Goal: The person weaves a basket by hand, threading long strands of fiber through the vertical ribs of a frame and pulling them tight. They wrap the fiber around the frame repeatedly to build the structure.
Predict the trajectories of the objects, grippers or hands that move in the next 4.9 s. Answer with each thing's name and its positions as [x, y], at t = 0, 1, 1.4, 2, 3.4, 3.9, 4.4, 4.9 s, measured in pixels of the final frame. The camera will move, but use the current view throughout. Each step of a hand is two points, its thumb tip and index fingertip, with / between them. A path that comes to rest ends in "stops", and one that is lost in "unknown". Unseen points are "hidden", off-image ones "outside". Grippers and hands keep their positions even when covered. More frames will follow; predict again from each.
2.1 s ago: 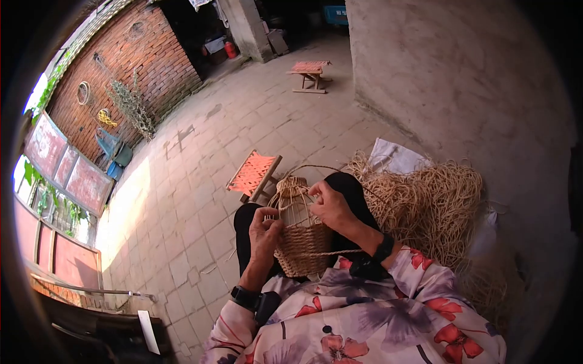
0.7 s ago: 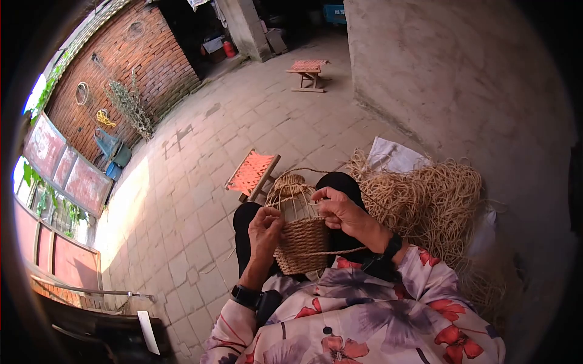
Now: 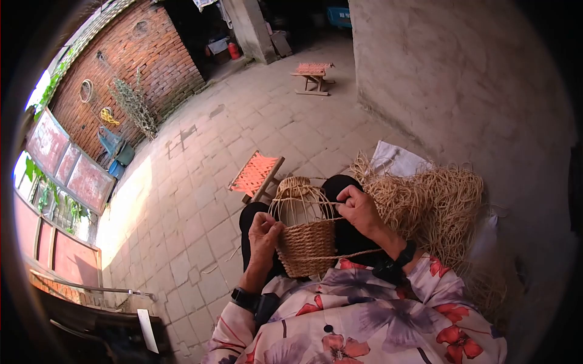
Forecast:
long twisted fiber weaving strand: [330, 203] [315, 203] [338, 220] [312, 219] [313, 202] [354, 217] [329, 232] [327, 199]
left hand: [280, 223]/[272, 222] [300, 222]/[305, 214] [299, 223]/[303, 216] [301, 222]/[304, 215] [303, 221]/[305, 217] [303, 221]/[305, 216] [277, 232]/[276, 228] [287, 226]/[285, 228]
right hand: [337, 205]/[340, 202] [320, 206]/[329, 206] [350, 227]/[361, 229] [317, 218]/[327, 215] [320, 201]/[325, 197] [422, 199]/[424, 192] [344, 241]/[343, 237] [323, 200]/[313, 203]

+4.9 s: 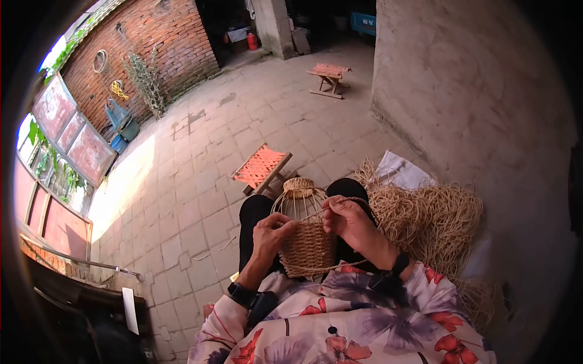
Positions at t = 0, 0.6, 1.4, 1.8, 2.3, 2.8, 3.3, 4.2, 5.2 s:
partly woven basket with rib frame: [304, 235] [306, 241] [316, 234] [306, 237] [318, 233] [315, 229] [308, 229] stops
long twisted fiber weaving strand: [339, 200] [342, 191] [328, 159] [324, 163] [343, 209] [318, 205] [321, 207] [351, 214] [333, 208]
left hand: [294, 222]/[291, 224] [298, 223]/[288, 226] [307, 218]/[309, 210] [294, 224]/[294, 217] [307, 218]/[311, 209] [306, 217]/[306, 208] [294, 220]/[293, 216] stops
right hand: [335, 201]/[325, 202] [300, 203]/[303, 200] [329, 192]/[331, 193] [312, 205]/[314, 198] [357, 215]/[362, 212] [327, 202]/[331, 200] [343, 213]/[345, 204] [372, 206]/[376, 204] [337, 215]/[342, 209]

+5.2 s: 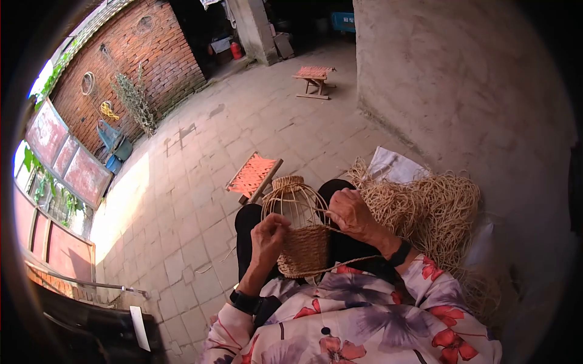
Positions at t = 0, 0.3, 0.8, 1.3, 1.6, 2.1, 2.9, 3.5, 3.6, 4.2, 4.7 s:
long twisted fiber weaving strand: [322, 211] [360, 238] [358, 209] [316, 202] [362, 218] [342, 228] [355, 204] [333, 221] [351, 216] [346, 247] [343, 224]
second twisted fiber strand: [351, 261] [351, 261] [351, 261] [351, 261] [351, 261] [351, 261] [351, 261] [351, 261] [351, 261] [351, 261] [326, 212]
left hand: [284, 226]/[286, 226] [283, 224]/[286, 225] [283, 225]/[284, 226] [282, 225]/[285, 226] [282, 227]/[283, 227] [278, 228]/[280, 227] [300, 225]/[301, 222] [305, 224]/[307, 221] [302, 226]/[306, 222] [279, 212]/[282, 208] [292, 222]/[292, 226]
right hand: [327, 217]/[332, 211] [384, 206]/[385, 197] [392, 216]/[396, 218] [319, 204]/[324, 200] [411, 226]/[415, 229] [350, 240]/[338, 242] [338, 213]/[337, 225] [345, 217]/[352, 222] [358, 197]/[363, 200] [323, 222]/[324, 217] [353, 207]/[348, 196]

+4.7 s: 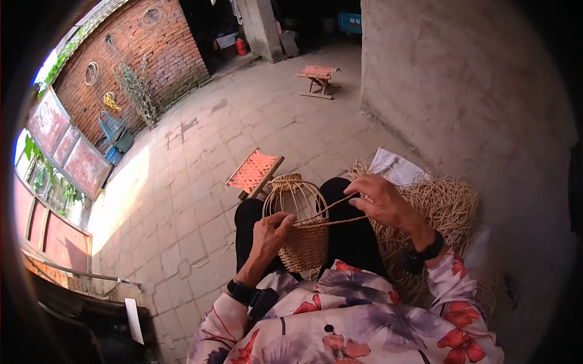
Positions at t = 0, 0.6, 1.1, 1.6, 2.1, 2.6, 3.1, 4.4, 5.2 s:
long twisted fiber weaving strand: [344, 221] [349, 218] [349, 198] [335, 172] [319, 169] [329, 187] [320, 176] [329, 182] [301, 185]
second twisted fiber strand: [330, 207] [316, 258] [343, 244] [338, 252] stops
left hand: [293, 217]/[293, 222] [295, 228]/[292, 224] [303, 228]/[307, 221] [293, 228]/[292, 225] [292, 228]/[289, 220] [300, 225]/[303, 216] [285, 223]/[285, 218] [295, 226]/[298, 219] [254, 182]/[249, 180]
right hand: [354, 205]/[350, 194] [329, 224]/[319, 230] [335, 205]/[327, 214] [307, 195]/[305, 199] [305, 209]/[306, 205] [335, 193]/[334, 195] [304, 205]/[305, 199] [320, 211]/[322, 204] [328, 222]/[329, 217]

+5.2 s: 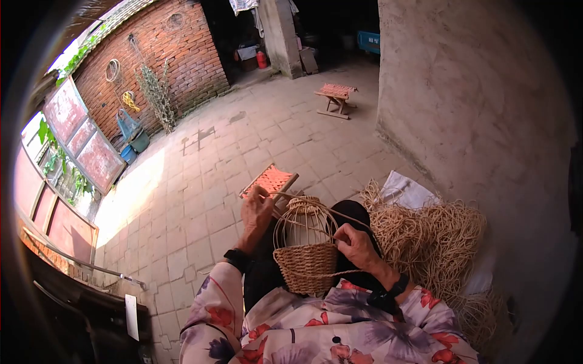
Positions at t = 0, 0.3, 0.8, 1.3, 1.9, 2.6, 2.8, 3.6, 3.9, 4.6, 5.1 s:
long twisted fiber weaving strand: [314, 204] [208, 247] [318, 232] [320, 228] [338, 221] [344, 219] [345, 231] [366, 234] [373, 256] [364, 223] [336, 200]
left hand: [269, 198]/[264, 195] [166, 211]/[160, 211] [306, 242]/[308, 233] [293, 238]/[294, 234] [293, 236]/[295, 236] [293, 238]/[293, 239] [288, 241]/[287, 242] [286, 242]/[282, 241] [285, 242]/[284, 239] [301, 233]/[303, 224] [295, 241]/[295, 239]
right hand: [338, 242]/[339, 237] [340, 242]/[339, 236] [340, 241]/[340, 235] [344, 235]/[349, 231] [349, 225]/[351, 215] [346, 220]/[352, 211] [355, 234]/[359, 232] [404, 240]/[410, 241] [436, 230]/[441, 228] [344, 230]/[332, 233] [312, 209]/[308, 212]

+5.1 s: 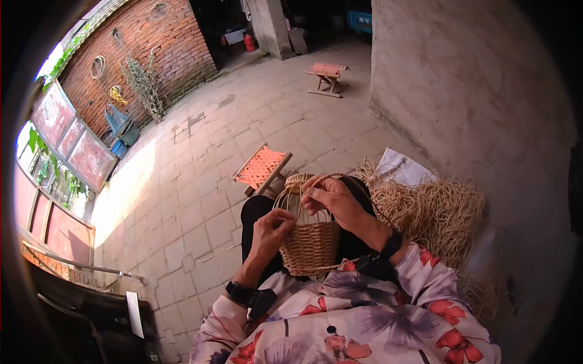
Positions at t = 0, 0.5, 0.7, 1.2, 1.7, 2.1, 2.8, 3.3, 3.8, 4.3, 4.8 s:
long twisted fiber weaving strand: [335, 176] [340, 176] [346, 180] [337, 170] [338, 171] [364, 199] [331, 197] [369, 228] [345, 194] [342, 193] [350, 215]
left hand: [293, 221]/[293, 219] [291, 221]/[291, 216] [291, 219]/[288, 211] [300, 218]/[300, 210] [292, 220]/[290, 215] [288, 218]/[287, 216] [328, 225]/[326, 223] [306, 220]/[302, 216] [303, 213]/[301, 212] [304, 215]/[301, 212] [298, 227]/[295, 224]
right hand: [310, 186]/[306, 189] [302, 201]/[302, 194] [337, 215]/[338, 209] [322, 203]/[322, 198] [329, 212]/[328, 201] [427, 205]/[425, 201] [335, 199]/[339, 191] [456, 201]/[460, 206] [342, 200]/[332, 207] [307, 202]/[310, 201] [312, 211]/[310, 197]

